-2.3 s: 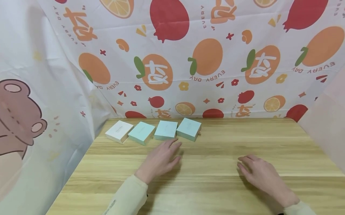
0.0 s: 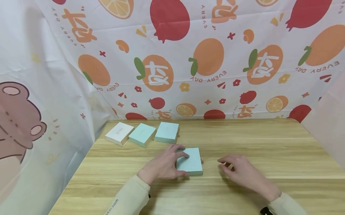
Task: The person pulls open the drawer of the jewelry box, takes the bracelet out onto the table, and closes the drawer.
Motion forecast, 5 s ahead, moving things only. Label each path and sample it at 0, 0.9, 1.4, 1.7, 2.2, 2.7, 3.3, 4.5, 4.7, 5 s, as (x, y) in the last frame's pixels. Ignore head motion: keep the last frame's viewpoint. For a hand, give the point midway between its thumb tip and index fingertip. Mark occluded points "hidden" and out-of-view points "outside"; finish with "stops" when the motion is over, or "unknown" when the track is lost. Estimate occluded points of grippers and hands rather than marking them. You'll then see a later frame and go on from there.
left hand: (179, 167) (182, 172) stops
right hand: (210, 165) (193, 167) (192, 168) (191, 168) (192, 168) (194, 165) (194, 164) (200, 165) stops

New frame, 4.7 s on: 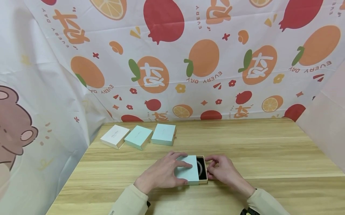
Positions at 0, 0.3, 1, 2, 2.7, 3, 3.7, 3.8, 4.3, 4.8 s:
black-lined jewelry box drawer: (202, 170) (202, 169) (204, 169) (205, 169) (205, 169) (205, 169) (206, 169) (206, 169) stops
right hand: (198, 166) (198, 167) (201, 167) (204, 166) (204, 166) (205, 166) (205, 165) (206, 166) (207, 166) (211, 166)

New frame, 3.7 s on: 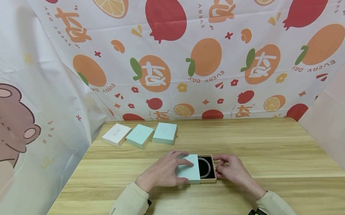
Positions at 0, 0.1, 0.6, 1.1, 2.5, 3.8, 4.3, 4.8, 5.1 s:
pale translucent bangle bracelet: (203, 168) (203, 168) (203, 168) (203, 168) (203, 168) (211, 168) (213, 167) stops
right hand: (207, 165) (207, 165) (209, 165) (212, 165) (218, 166) (208, 164) (210, 159) stops

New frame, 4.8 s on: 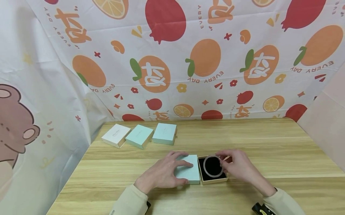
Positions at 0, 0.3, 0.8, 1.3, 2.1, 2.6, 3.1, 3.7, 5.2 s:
pale translucent bangle bracelet: (213, 166) (213, 165) (221, 151) (226, 145) (239, 139) (240, 137) (244, 135) (246, 134) (248, 134)
right hand: (209, 160) (211, 160) (220, 149) (225, 143) (237, 138) (238, 137) (241, 137) stops

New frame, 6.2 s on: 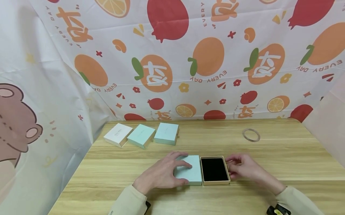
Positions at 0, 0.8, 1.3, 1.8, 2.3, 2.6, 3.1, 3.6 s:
right hand: (218, 166) (216, 166) (215, 167) (214, 167) (213, 167) stops

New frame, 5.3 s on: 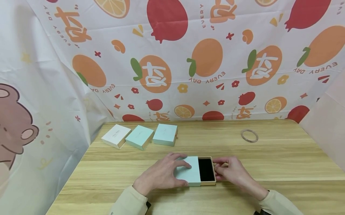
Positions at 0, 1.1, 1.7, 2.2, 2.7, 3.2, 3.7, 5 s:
right hand: (205, 166) (202, 167) (201, 167) (200, 167) (198, 167) (196, 167) (196, 167) (191, 167)

